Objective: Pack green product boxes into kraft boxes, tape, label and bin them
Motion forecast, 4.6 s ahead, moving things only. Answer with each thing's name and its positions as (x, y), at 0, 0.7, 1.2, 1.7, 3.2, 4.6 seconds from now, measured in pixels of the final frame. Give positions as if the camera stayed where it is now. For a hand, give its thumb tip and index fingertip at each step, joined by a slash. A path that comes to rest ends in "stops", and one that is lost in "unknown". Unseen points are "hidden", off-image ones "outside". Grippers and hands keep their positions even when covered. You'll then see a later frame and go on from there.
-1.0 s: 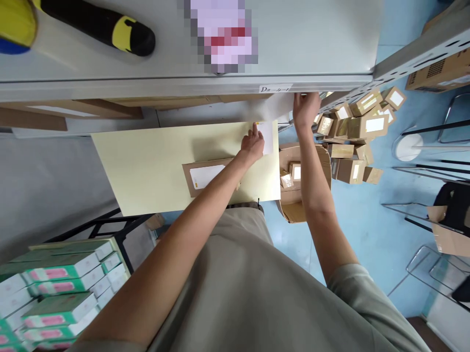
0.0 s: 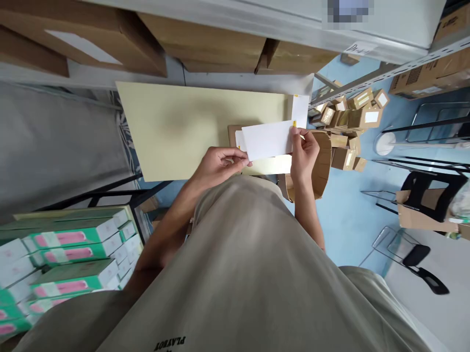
white adhesive label: (267, 140) (200, 150) (209, 142) (219, 143) (245, 162) (251, 140)
left hand: (251, 161)/(248, 163) (208, 160)/(210, 161) (145, 137)/(142, 139) (122, 117)/(121, 122) (240, 156)/(234, 156) (236, 137)/(235, 138)
right hand: (297, 126)/(286, 133) (197, 162)/(209, 161) (226, 144)/(233, 153) (230, 146)/(235, 151) (262, 175)/(262, 178) (265, 137)/(267, 142)

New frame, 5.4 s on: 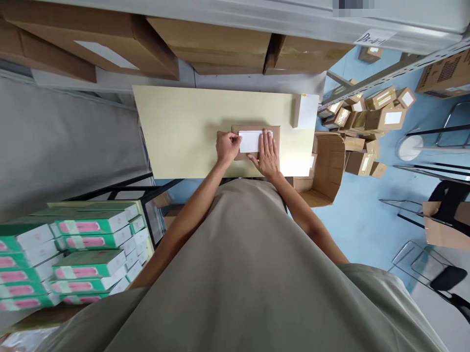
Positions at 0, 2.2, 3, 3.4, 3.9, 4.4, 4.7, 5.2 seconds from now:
sealed kraft box with white label: (256, 143) (252, 157) (302, 165) (352, 174) (336, 156) hidden hidden hidden
right hand: (249, 152)/(258, 134) (266, 170)/(274, 163) (325, 181)/(317, 172) (368, 188)/(366, 180) (351, 169)/(343, 167) (286, 181)/(279, 173) (186, 232)/(189, 219) (57, 300)/(76, 280)

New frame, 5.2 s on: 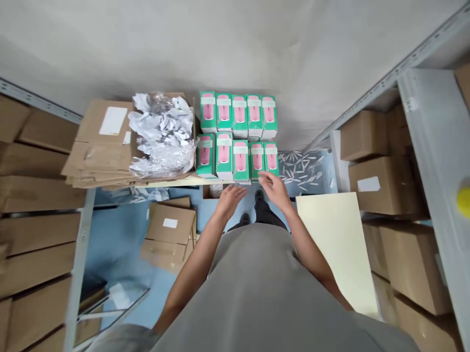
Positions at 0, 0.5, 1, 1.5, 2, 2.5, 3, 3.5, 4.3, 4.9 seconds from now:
green and pink product box: (241, 160) (237, 164) (257, 179) (301, 228) (344, 248) (364, 261) (366, 244) (365, 236) (372, 236) (368, 240)
left hand: (241, 186)/(235, 186) (238, 181)/(236, 178) (245, 196)/(239, 193) (298, 221)/(290, 218) (374, 252)/(367, 233) (386, 263)/(379, 254) (370, 256)/(365, 238) (363, 240)/(355, 230) (362, 244)/(363, 225) (361, 232)/(353, 229)
right hand: (258, 177)/(255, 174) (242, 144)/(238, 142) (272, 165)/(271, 160) (300, 245)/(315, 237) (343, 272)/(334, 262) (369, 286)/(351, 273) (386, 271)/(380, 262) (386, 248)/(376, 241) (391, 250)/(389, 244) (409, 267)/(404, 259)

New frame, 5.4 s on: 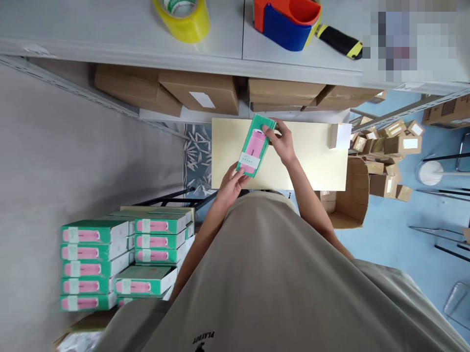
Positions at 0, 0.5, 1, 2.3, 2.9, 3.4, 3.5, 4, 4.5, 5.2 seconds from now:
green and pink product box: (256, 146) (254, 151) (247, 150) (246, 148) (251, 148) (254, 159) (261, 150) (261, 151) (245, 161) (223, 143)
left hand: (244, 170)/(242, 163) (236, 166)/(242, 165) (233, 167)/(245, 167) (239, 162)/(237, 162) (224, 147)/(233, 150) (243, 155)/(242, 151) (246, 163)/(244, 155) (263, 142)/(254, 137) (232, 167)/(228, 166) unknown
right hand: (264, 127)/(263, 121) (260, 130)/(261, 127) (251, 131)/(254, 125) (259, 129)/(259, 127) (252, 159)/(258, 140) (254, 174)/(252, 159) (264, 156)/(265, 142) (263, 149)/(258, 162) (255, 151)/(256, 154) (227, 142)/(228, 134)

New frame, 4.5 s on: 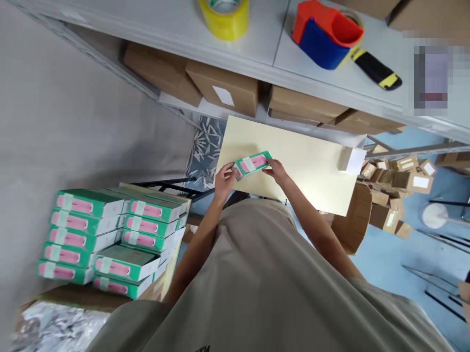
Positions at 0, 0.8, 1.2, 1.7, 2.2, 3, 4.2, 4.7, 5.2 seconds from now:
green and pink product box: (253, 164) (235, 142) stops
folding kraft box with old labels: hidden hidden outside outside outside outside (274, 181) (281, 171) (280, 171)
right hand: (264, 156)/(265, 159) (239, 142)/(242, 134) (214, 192)/(217, 188) (168, 278)/(178, 264) outside outside (312, 178)/(304, 175) (311, 158)/(302, 157) (300, 175)/(294, 168)

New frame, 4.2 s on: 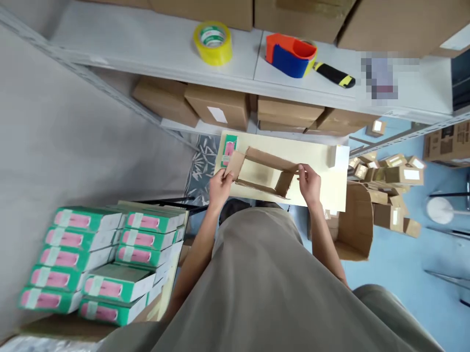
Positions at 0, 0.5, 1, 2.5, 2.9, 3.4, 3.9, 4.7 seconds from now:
folding kraft box with old labels: (264, 172) (270, 164) (270, 165) (271, 155) (261, 135) stops
orange and blue tape dispenser: (291, 56) (291, 56) (291, 56) (291, 56) (287, 54) (272, 145) (268, 167) (269, 177)
left hand: (234, 172)/(231, 178) (248, 172)/(249, 166) (255, 174)/(248, 157) (255, 154)/(250, 140) (275, 95)/(279, 81) (264, 159)/(261, 159) (258, 157)/(259, 158) (253, 151)/(256, 162)
right hand: (299, 165)/(293, 168) (296, 151)/(290, 154) (290, 168)/(284, 164) (288, 141)/(290, 129) (282, 63)/(286, 56) (270, 157)/(270, 157) (265, 177)/(266, 172) (275, 190)/(279, 181)

